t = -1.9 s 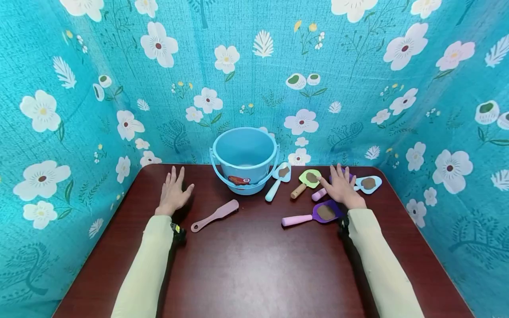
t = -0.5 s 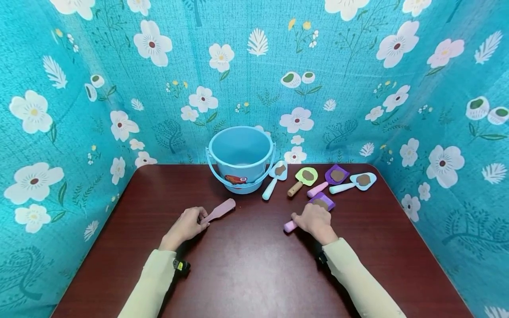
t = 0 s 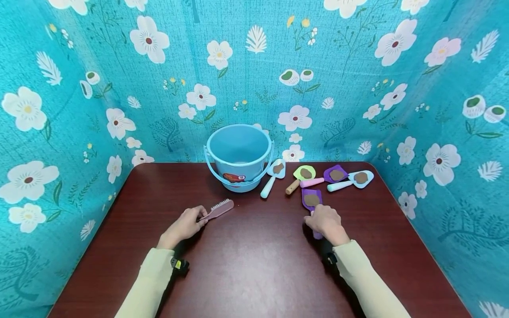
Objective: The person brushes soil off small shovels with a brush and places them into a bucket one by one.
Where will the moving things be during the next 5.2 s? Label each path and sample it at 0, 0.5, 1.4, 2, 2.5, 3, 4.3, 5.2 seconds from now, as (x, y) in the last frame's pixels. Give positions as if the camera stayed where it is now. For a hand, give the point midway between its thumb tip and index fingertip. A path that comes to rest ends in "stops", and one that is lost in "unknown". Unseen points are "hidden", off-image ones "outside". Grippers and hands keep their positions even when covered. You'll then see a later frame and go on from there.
pink brush: (215, 212) (216, 211) (236, 200) (254, 193) (260, 195) (260, 195) (243, 189) (263, 196)
purple shovel with pink handle: (314, 208) (313, 209) (280, 205) (269, 197) stops
left hand: (210, 219) (214, 220) (236, 210) (251, 206) (257, 210) (257, 210) (243, 204) (260, 213)
right hand: (316, 222) (325, 221) (295, 217) (285, 210) (282, 206) (284, 206) (287, 207) (283, 207)

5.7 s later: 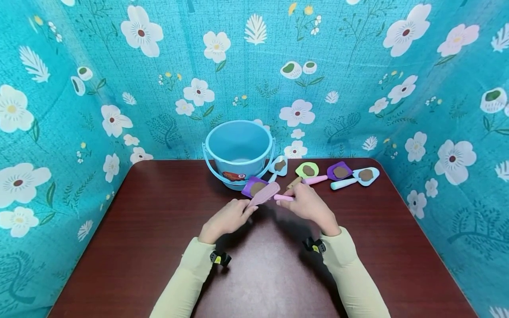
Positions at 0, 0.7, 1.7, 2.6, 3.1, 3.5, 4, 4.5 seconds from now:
pink brush: (262, 196) (259, 197) (255, 197) (247, 196) (245, 192) (259, 196) stops
left hand: (258, 212) (255, 212) (249, 211) (244, 210) (244, 209) (255, 212) stops

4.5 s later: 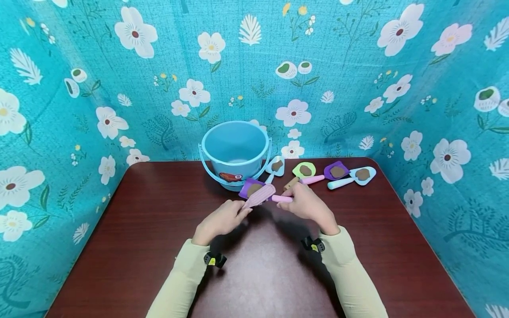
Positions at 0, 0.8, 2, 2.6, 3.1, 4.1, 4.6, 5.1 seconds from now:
pink brush: (256, 199) (252, 197) (258, 196) (260, 199) (254, 195) (236, 186) (247, 191) (263, 197)
purple shovel with pink handle: (268, 198) (269, 197) (270, 197) (269, 199) (271, 198) (282, 192) (275, 195) (271, 197)
left hand: (252, 214) (247, 212) (253, 213) (256, 213) (249, 212) (234, 205) (247, 208) (259, 214)
right hand: (284, 207) (285, 208) (286, 208) (285, 210) (286, 209) (294, 202) (290, 205) (288, 209)

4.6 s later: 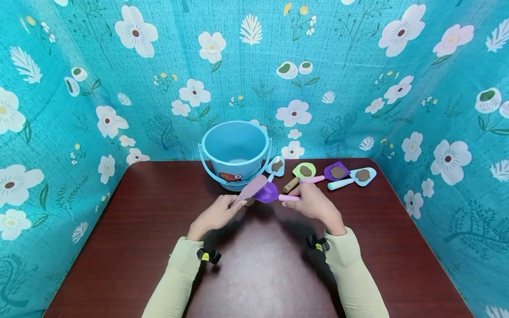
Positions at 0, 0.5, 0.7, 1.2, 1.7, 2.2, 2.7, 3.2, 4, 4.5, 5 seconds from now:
pink brush: (247, 192) (263, 198) (261, 199) (258, 199) (247, 195) (251, 194) (254, 197) (242, 190) (235, 183) (240, 183) (246, 185)
left hand: (246, 208) (258, 215) (258, 215) (254, 215) (246, 211) (247, 211) (250, 213) (240, 208) (234, 202) (238, 204) (245, 205)

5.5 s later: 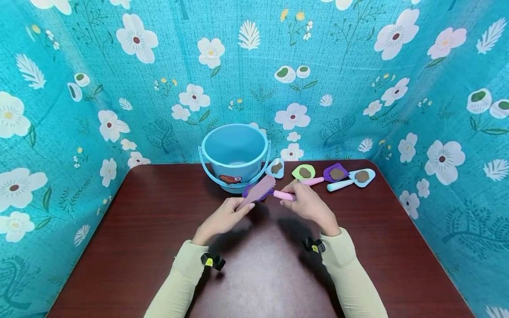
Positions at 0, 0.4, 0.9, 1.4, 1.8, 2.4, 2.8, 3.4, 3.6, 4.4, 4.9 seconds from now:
purple shovel with pink handle: (271, 193) (272, 195) (276, 192) (280, 190) (276, 191) (278, 191) (280, 191) (278, 191) (276, 192) (282, 189) (283, 189)
right hand: (285, 199) (287, 202) (291, 199) (293, 198) (290, 199) (291, 197) (293, 197) (292, 198) (290, 198) (296, 197) (297, 197)

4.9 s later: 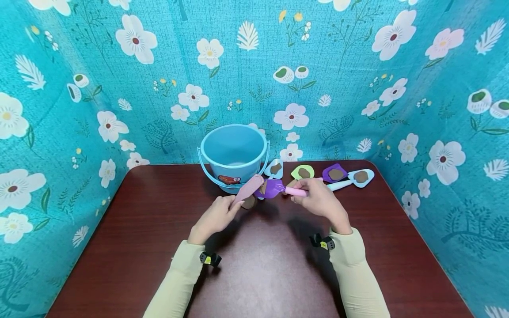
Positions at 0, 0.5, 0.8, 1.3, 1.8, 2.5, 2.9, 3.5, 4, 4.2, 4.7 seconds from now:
pink brush: (247, 190) (259, 191) (262, 193) (256, 191) (251, 191) (239, 186) (257, 190) (257, 191) (247, 188) (244, 186) (249, 187)
purple shovel with pink handle: (282, 189) (273, 193) (271, 195) (279, 189) (282, 189) (275, 192) (270, 193) (274, 190) (278, 187) (279, 187) (273, 190)
left hand: (244, 209) (256, 211) (260, 214) (253, 209) (248, 209) (238, 205) (254, 210) (253, 211) (244, 208) (241, 206) (245, 208)
right hand: (296, 197) (288, 198) (284, 201) (292, 196) (294, 195) (288, 198) (284, 199) (287, 196) (291, 195) (292, 195) (286, 196)

